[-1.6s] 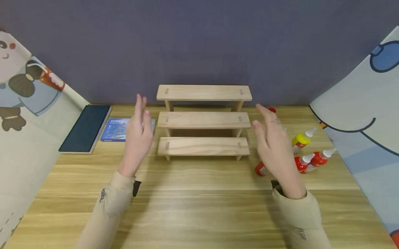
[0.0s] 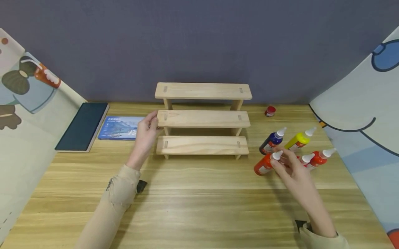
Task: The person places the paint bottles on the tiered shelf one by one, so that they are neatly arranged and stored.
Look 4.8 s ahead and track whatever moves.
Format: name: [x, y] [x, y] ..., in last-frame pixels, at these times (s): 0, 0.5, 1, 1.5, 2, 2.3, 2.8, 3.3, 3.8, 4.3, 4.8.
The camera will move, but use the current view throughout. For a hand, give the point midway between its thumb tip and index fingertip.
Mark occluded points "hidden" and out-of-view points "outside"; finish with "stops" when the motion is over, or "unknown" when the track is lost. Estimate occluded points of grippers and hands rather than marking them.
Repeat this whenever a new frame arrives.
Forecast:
orange-red paint bottle: [266, 164] [267, 164] [267, 164] [267, 163] [267, 158] [264, 151] [263, 138] [257, 127] [252, 116] [246, 109] [245, 108]
right hand: [276, 155] [272, 163] [273, 165] [273, 165] [273, 159] [270, 150] [268, 135] [262, 122] [257, 109] [250, 101] [249, 100]

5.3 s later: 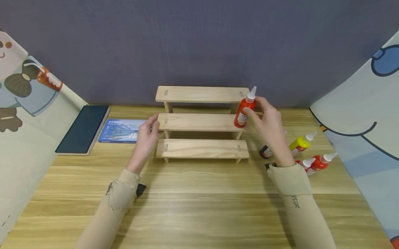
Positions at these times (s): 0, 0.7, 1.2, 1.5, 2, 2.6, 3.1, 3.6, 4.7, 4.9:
red paint bottle: [300, 165] [300, 165] [300, 165] [300, 165] [300, 165] [300, 165] [295, 172] [295, 173] [293, 170] [290, 167]
right hand: [250, 103] [261, 101] [285, 111] [300, 121] [312, 141] [304, 161] [298, 167] [299, 168] [297, 166] [294, 163]

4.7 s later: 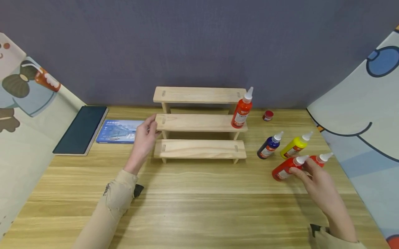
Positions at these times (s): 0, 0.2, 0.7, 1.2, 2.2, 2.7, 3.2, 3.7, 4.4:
red paint bottle: [287, 169] [284, 165] [277, 157] [270, 152] [253, 138] [241, 129] [226, 120] [212, 115] [207, 112]
right hand: [294, 166] [291, 163] [284, 156] [276, 151] [258, 134] [245, 123] [230, 114] [215, 106] [208, 104]

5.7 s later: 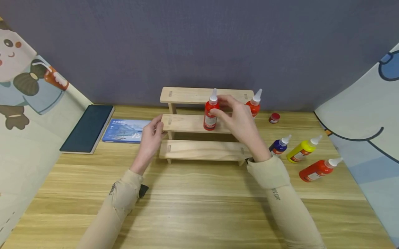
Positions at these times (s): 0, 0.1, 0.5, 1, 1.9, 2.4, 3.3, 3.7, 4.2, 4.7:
right hand: [215, 103] [216, 103] [224, 106] [239, 113] [273, 123] [284, 127] [292, 139] [288, 144] [284, 145] [285, 145]

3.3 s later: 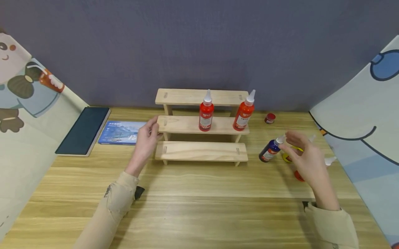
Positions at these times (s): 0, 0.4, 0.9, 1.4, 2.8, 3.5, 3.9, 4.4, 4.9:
dark blue paint bottle: [271, 150] [271, 150] [271, 150] [271, 150] [272, 150] [264, 146] [258, 143] [244, 141] [227, 138]
right hand: [287, 139] [283, 144] [279, 145] [280, 145] [281, 146] [273, 143] [265, 139] [249, 136] [230, 134]

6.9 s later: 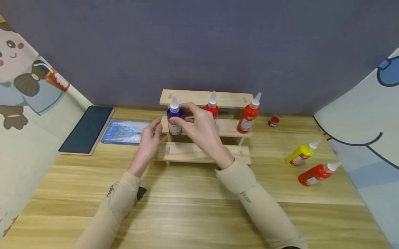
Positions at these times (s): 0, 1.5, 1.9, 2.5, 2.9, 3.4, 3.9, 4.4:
right hand: [174, 113] [166, 106] [166, 106] [173, 108] [180, 112] [193, 120] [210, 128] [231, 128]

